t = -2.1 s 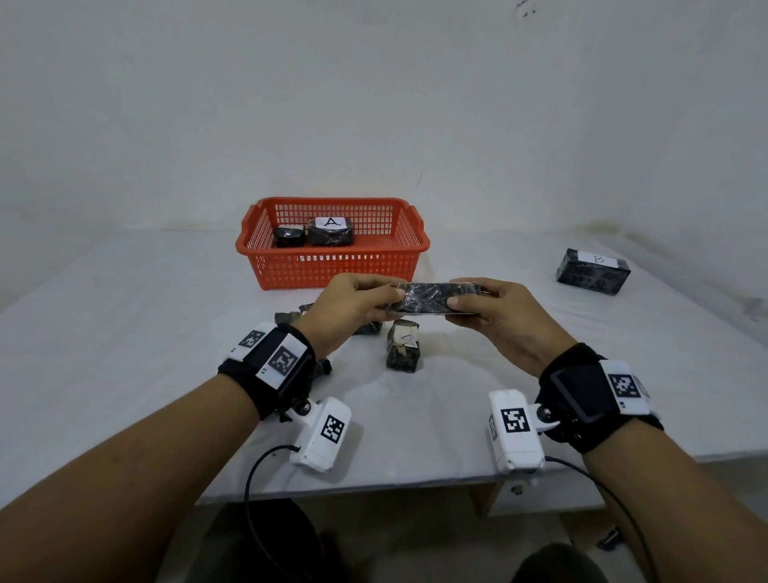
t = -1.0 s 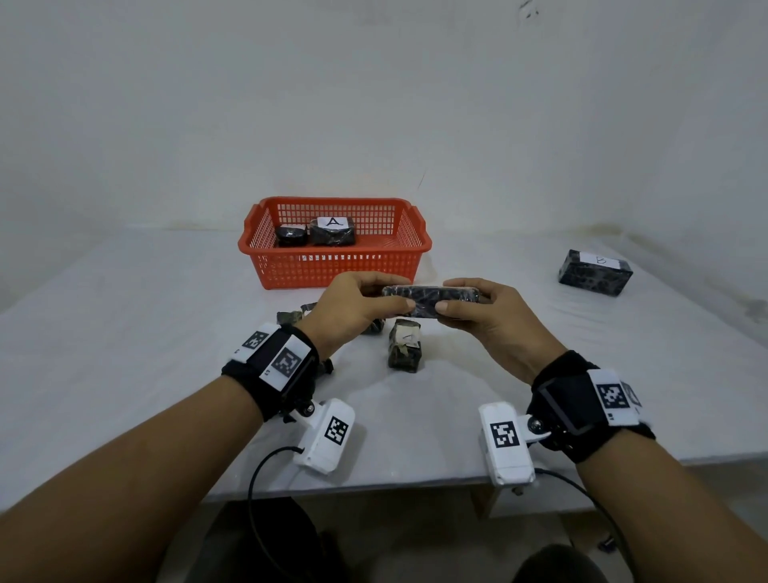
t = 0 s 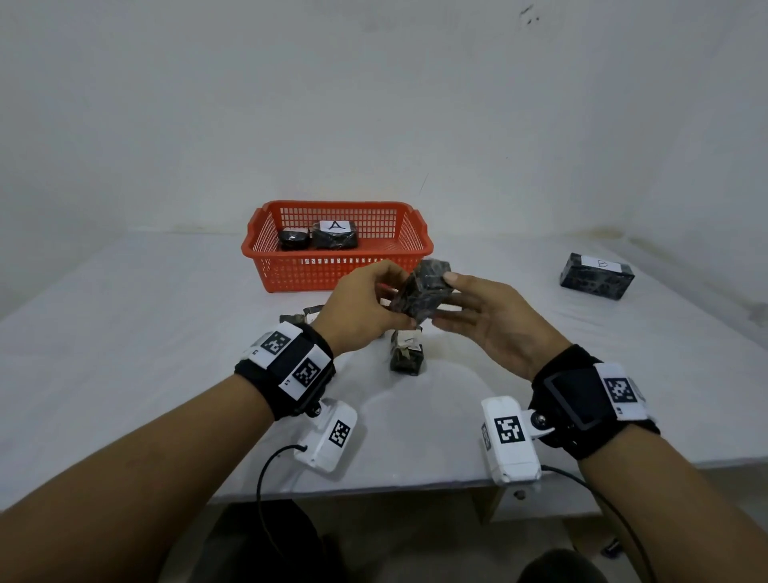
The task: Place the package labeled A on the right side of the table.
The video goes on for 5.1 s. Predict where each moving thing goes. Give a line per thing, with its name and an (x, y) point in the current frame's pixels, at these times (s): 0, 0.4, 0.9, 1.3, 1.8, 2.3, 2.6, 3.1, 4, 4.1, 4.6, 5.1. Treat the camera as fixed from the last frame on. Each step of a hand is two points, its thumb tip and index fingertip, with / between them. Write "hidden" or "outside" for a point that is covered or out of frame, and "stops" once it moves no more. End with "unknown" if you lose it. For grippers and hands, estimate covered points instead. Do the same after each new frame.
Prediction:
long narrow black package labeled A: (422, 290) (426, 293) (425, 299) (424, 293) (432, 306) (431, 306) (434, 313) (432, 304) (438, 304) (441, 299) (447, 299) (480, 287)
left hand: (418, 326)/(410, 287) (424, 326)/(418, 287) (421, 298)/(415, 315) (420, 285)/(425, 296) (426, 294)/(432, 299) (431, 310)/(424, 284) (440, 327)/(427, 273) (427, 311)/(423, 270) (438, 289)/(445, 302) (439, 284)/(448, 298) (441, 286)/(458, 294) (464, 252)/(484, 292)
right hand: (446, 278)/(429, 285) (441, 277)/(421, 287) (432, 289)/(418, 297) (429, 300)/(421, 285) (436, 297)/(425, 291) (447, 295)/(430, 282) (436, 302)/(423, 302) (447, 269)/(428, 287) (450, 291)/(427, 297) (450, 291)/(428, 297) (459, 285)/(435, 291) (502, 307)/(495, 295)

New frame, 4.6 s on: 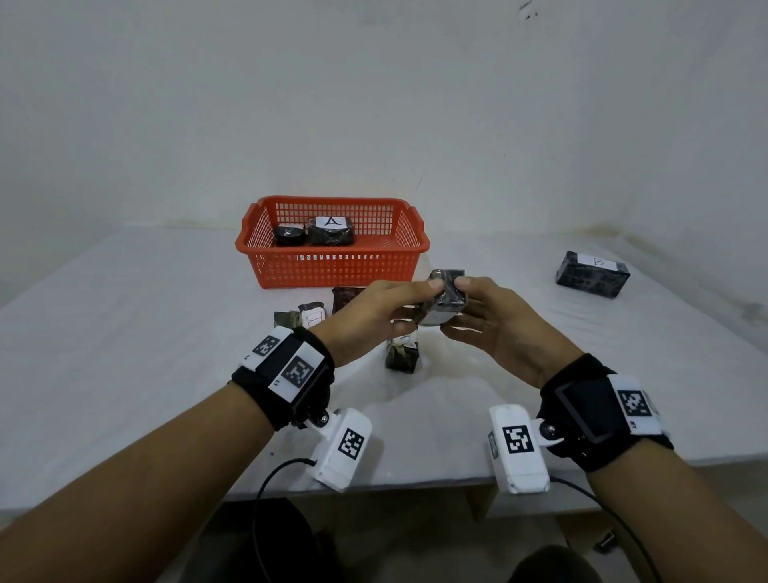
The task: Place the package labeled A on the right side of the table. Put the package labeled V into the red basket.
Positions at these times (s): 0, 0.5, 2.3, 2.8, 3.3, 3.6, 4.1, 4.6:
long narrow black package labeled A: (443, 297) (477, 285) (597, 295) stops
flat wide black package labeled A: (346, 298) (346, 298) (346, 298) (346, 298) (346, 298) (356, 310) (364, 302) (382, 272)
left hand: (436, 283)/(454, 292) (460, 249)/(479, 290) (572, 272)/(556, 280) (537, 252)/(525, 255) (388, 285)/(382, 269) (350, 320)/(344, 291) (363, 315)/(355, 302) (376, 275)/(381, 274)
right hand: (455, 282)/(431, 289) (498, 305)/(491, 292) (618, 292)/(631, 305) (584, 255)/(590, 251) (413, 282)/(423, 252) (371, 319)/(374, 279) (345, 334)/(352, 309) (395, 293)/(394, 271)

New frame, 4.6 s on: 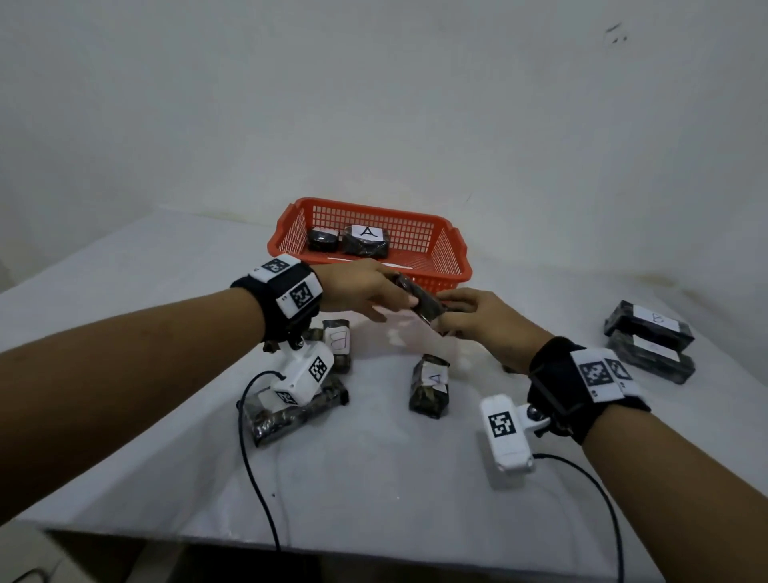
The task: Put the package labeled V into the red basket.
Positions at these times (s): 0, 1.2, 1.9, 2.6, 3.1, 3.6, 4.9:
flat wide black package labeled A: (419, 299) (455, 300) (456, 299) (455, 305) (456, 307) (455, 304) (461, 316)
left hand: (412, 304)/(417, 301) (435, 290)/(433, 300) (436, 298)/(443, 301) (432, 320)/(434, 273) (432, 311)/(440, 306) (433, 296)/(434, 304) (446, 297)/(442, 303)
right hand: (432, 327)/(432, 301) (468, 300)/(453, 299) (474, 304)/(461, 304) (478, 306)/(461, 311) (479, 314)/(468, 317) (480, 298)/(467, 307) (482, 300)/(474, 303)

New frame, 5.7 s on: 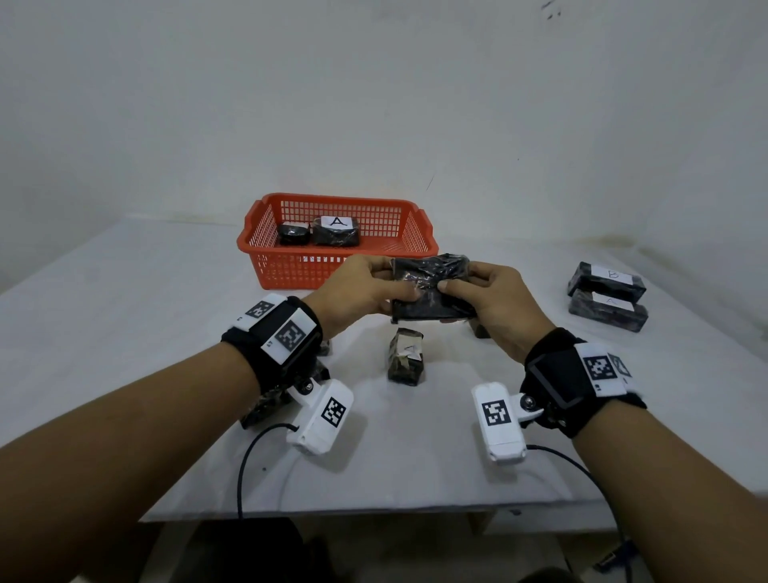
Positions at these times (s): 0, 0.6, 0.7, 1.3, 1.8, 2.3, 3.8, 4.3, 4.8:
flat wide black package labeled A: (432, 287) (425, 287) (425, 282) (423, 275) (423, 274) (431, 276) (429, 299) stops
left hand: (414, 295)/(418, 279) (408, 296)/(410, 268) (406, 294)/(408, 264) (411, 262)/(413, 270) (406, 272)/(411, 273) (413, 280)/(419, 272) (406, 296)/(411, 281) (410, 309)/(410, 276) (407, 298)/(411, 282)
right hand: (445, 286)/(440, 275) (444, 268)/(433, 274) (442, 267)/(431, 279) (438, 265)/(430, 272) (453, 269)/(437, 275) (433, 274)/(434, 269) (442, 286)/(437, 285) (444, 310)/(435, 288) (452, 285)/(443, 290)

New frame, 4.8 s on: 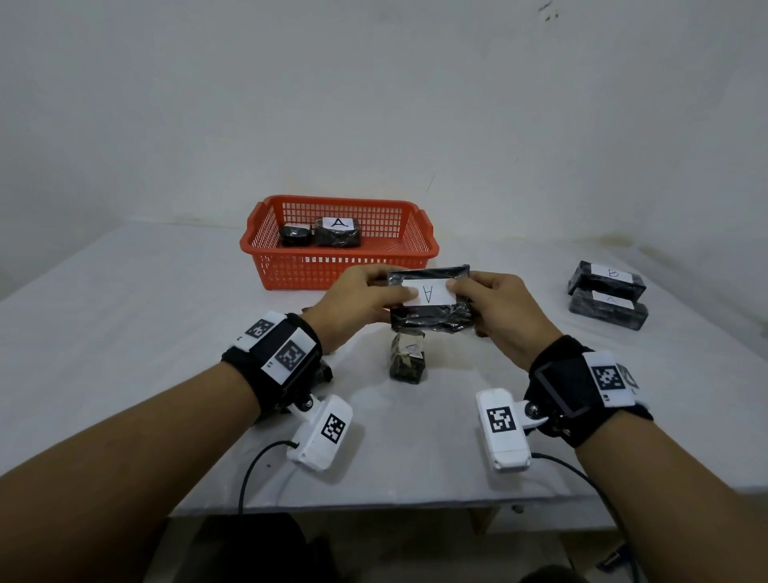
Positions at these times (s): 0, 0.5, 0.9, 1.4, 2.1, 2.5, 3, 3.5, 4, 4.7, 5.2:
flat wide black package labeled A: (430, 298) (433, 300) (425, 283) (432, 294) (420, 281) (424, 287) (427, 287) (429, 301) (431, 285) (433, 294) (431, 292)
left hand: (408, 297)/(412, 281) (404, 299)/(414, 268) (401, 299)/(409, 272) (417, 291)/(414, 278) (405, 280)/(407, 284) (417, 288)/(419, 284) (422, 300)/(425, 281) (430, 300)/(425, 265) (413, 297)/(421, 268) (428, 303)/(421, 296) (426, 315)/(407, 266)
right hand: (453, 284)/(444, 288) (446, 283)/(439, 279) (450, 278)/(430, 285) (428, 301)/(421, 292) (433, 286)/(421, 284) (434, 285)/(423, 285) (433, 300)/(433, 279) (445, 291)/(444, 278) (452, 272)/(430, 278) (442, 307)/(439, 282) (440, 316)/(440, 273)

